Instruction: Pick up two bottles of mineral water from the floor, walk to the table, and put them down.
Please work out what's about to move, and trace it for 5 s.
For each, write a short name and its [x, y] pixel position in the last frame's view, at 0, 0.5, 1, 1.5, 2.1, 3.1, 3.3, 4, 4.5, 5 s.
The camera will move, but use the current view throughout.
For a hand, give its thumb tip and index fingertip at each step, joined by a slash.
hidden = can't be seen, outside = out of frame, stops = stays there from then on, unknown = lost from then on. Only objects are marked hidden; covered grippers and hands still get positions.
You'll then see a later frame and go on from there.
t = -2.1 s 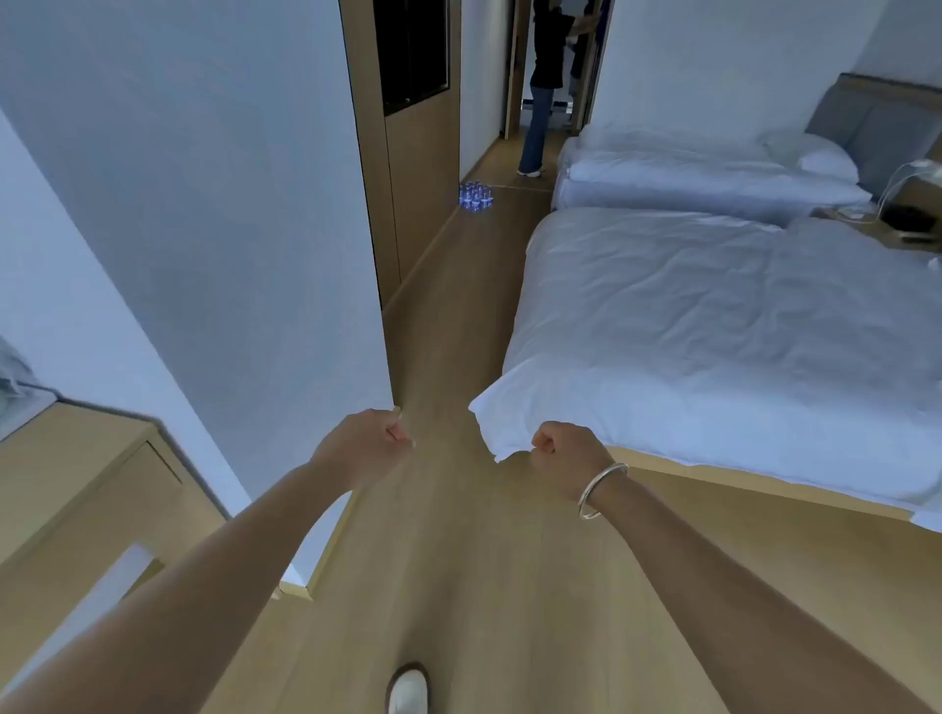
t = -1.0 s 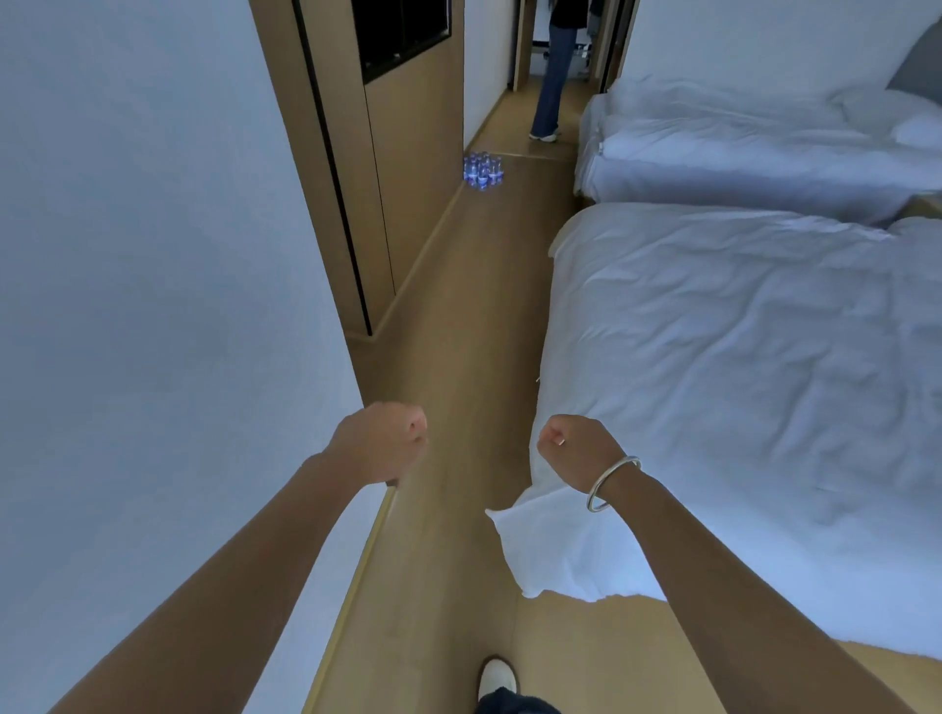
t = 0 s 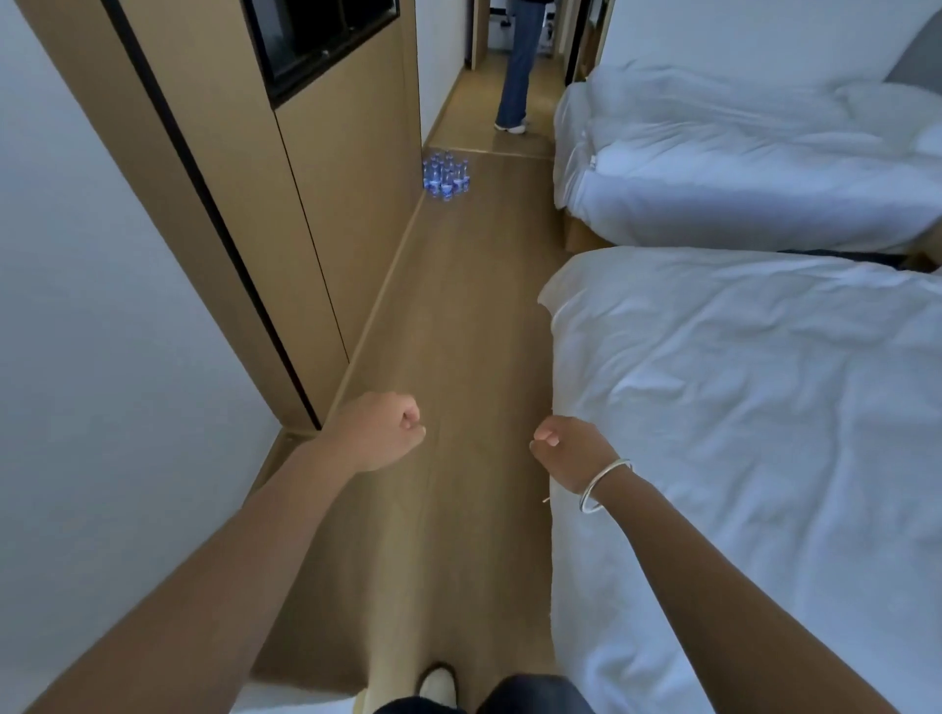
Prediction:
left hand: [423, 420]/[419, 418] [446, 283]/[442, 288] [479, 200]/[473, 204] [463, 151]/[459, 155] [466, 126]/[463, 131] [460, 81]/[458, 86] [460, 78]/[459, 83] [463, 86]/[461, 90] [452, 117]/[449, 122] [453, 165]/[445, 167]
right hand: [541, 438]/[534, 438] [527, 305]/[526, 313] [538, 216]/[534, 224] [512, 164]/[510, 170] [506, 133]/[505, 139] [492, 86]/[492, 90] [488, 82]/[488, 87] [486, 85]/[487, 90] [471, 115]/[473, 119] [465, 159]/[466, 161]

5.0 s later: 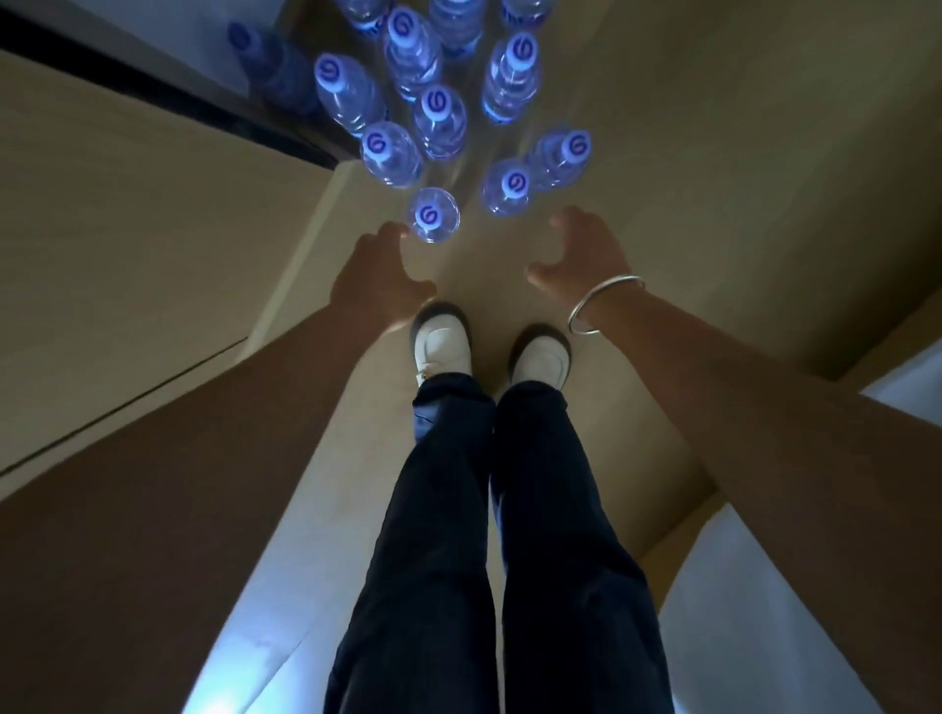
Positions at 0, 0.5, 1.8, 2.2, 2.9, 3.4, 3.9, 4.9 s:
water bottle with blue cap: [433, 215] [434, 210] hidden hidden hidden outside outside outside
water bottle with blue cap: [506, 187] [509, 181] hidden hidden hidden hidden outside outside
left hand: [434, 285]/[406, 226] [467, 236]/[424, 166] unknown
right hand: [527, 263]/[549, 216] [489, 205]/[518, 145] unknown

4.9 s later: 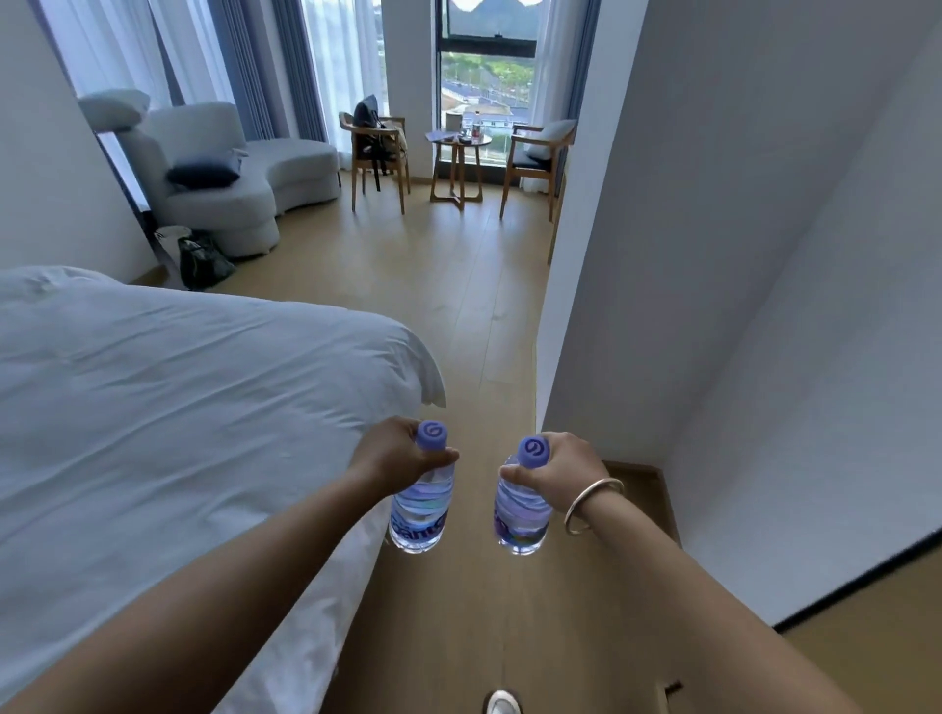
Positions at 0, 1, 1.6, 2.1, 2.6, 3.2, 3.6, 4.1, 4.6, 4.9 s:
water bottle with blue cap: [422, 490] [440, 279] [461, 237] [469, 213] [483, 187] [542, 181] [576, 178] [625, 185] [652, 198] [651, 201]
water bottle with blue cap: [524, 498] [488, 242] [497, 199] [506, 176] [513, 158] [559, 142] [592, 143] [629, 149] [648, 154] [649, 156]
left hand: [458, 450]/[437, 458] [458, 209]/[443, 219] [477, 173]/[466, 180] [485, 153]/[473, 159] [495, 131]/[484, 134] [550, 125]/[542, 130] [583, 123]/[573, 125] [625, 128]/[617, 122] [649, 137]/[643, 134] [649, 140]/[644, 135]
right hand: [498, 465]/[518, 467] [476, 215]/[488, 223] [486, 176]/[496, 184] [496, 156]/[504, 163] [508, 137]/[516, 146] [557, 127]/[565, 127] [591, 128]/[597, 132] [630, 132]/[632, 138] [652, 141]/[651, 140] [653, 142]/[653, 142]

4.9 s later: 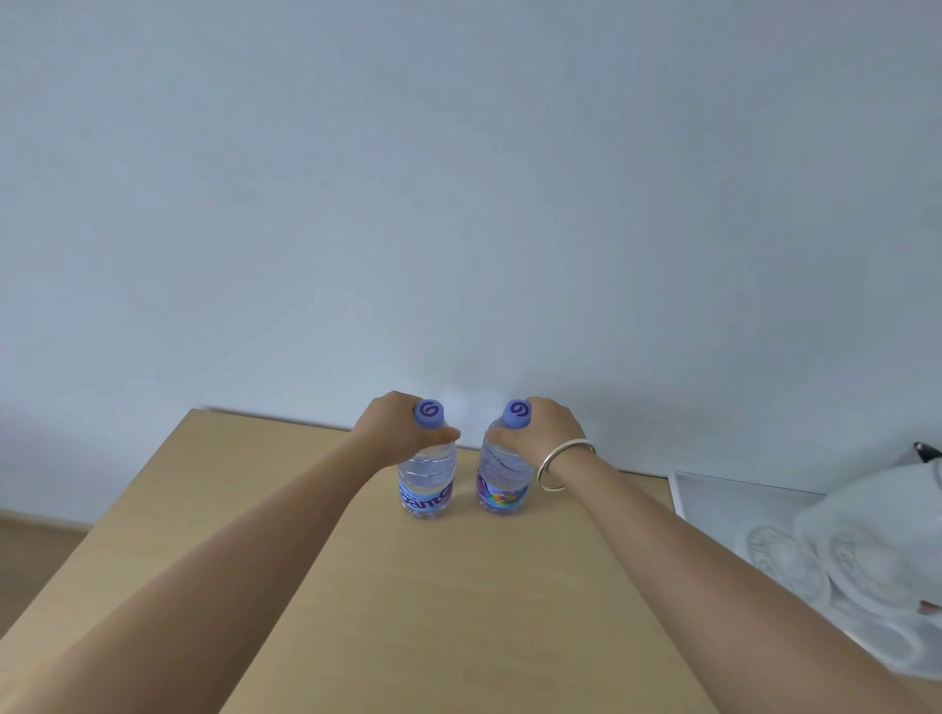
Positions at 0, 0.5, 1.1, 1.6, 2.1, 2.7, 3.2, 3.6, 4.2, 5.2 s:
left hand: [452, 427]/[415, 432] [472, 541]/[435, 517] outside unknown
right hand: [493, 428]/[517, 434] [539, 485]/[557, 492] outside unknown

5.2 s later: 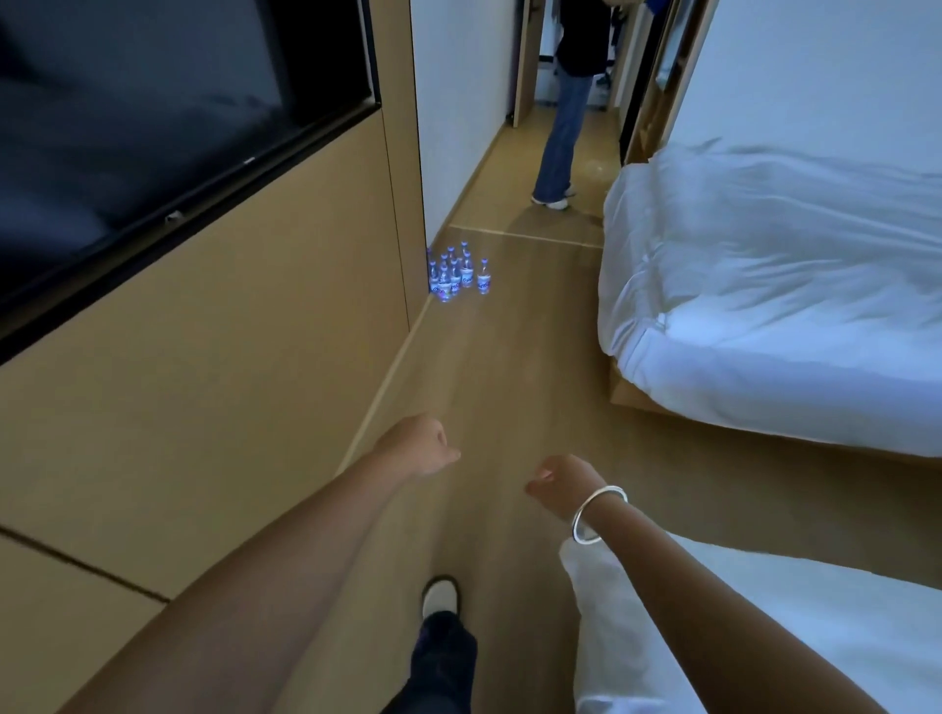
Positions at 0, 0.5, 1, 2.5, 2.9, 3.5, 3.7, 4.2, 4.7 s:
water bottle with blue cap: [467, 272] [467, 272] [467, 272] [467, 272] [467, 272] [467, 272] [467, 271] [483, 242] [530, 178]
water bottle with blue cap: [484, 277] [484, 277] [484, 277] [484, 277] [484, 277] [484, 277] [482, 278] [503, 247] [542, 184]
left hand: [459, 447]/[443, 454] [441, 290]/[432, 298] [468, 237]/[463, 240] [472, 184]/[468, 186] [470, 221]/[465, 225] [467, 270]/[463, 264] [471, 269]/[467, 265] [484, 238]/[484, 235] [530, 172]/[537, 171]
right hand: [529, 481]/[533, 481] [500, 315]/[508, 322] [519, 252]/[528, 258] [503, 195]/[506, 202] [499, 233]/[501, 239] [480, 276]/[486, 272] [478, 277]/[481, 274] [496, 244]/[503, 244] [534, 177]/[544, 181]

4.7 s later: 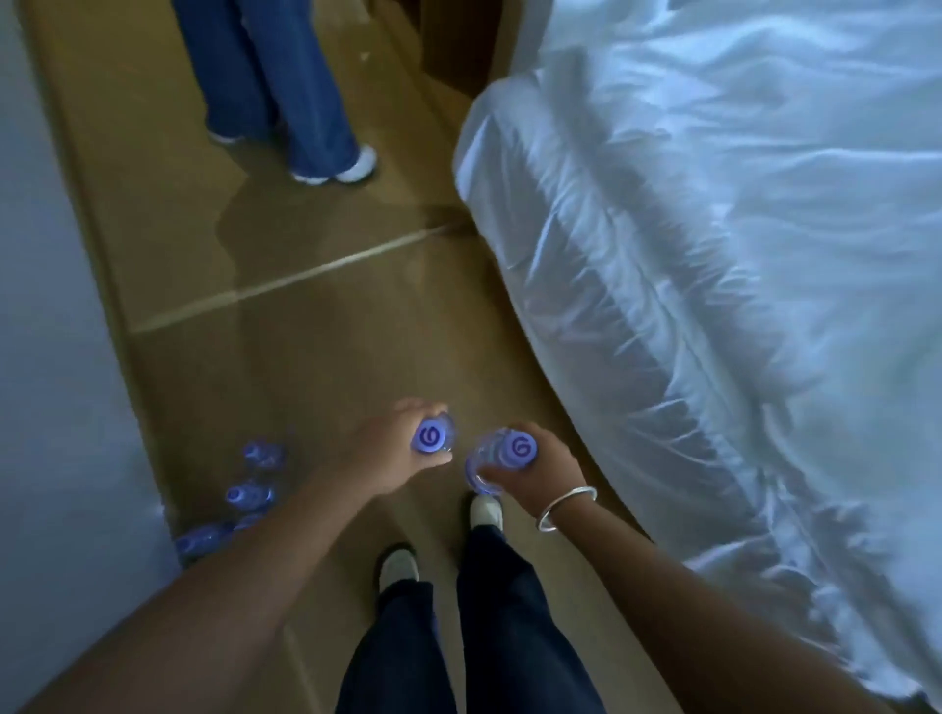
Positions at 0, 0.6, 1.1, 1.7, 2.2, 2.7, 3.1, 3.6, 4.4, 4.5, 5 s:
water bottle with blue cap: [433, 434] outside outside outside hidden hidden hidden hidden hidden hidden hidden
water bottle with blue cap: [499, 459] outside outside hidden hidden hidden hidden hidden hidden hidden hidden
left hand: [448, 456]/[441, 405] outside outside unknown
right hand: [476, 470]/[497, 443] outside outside unknown

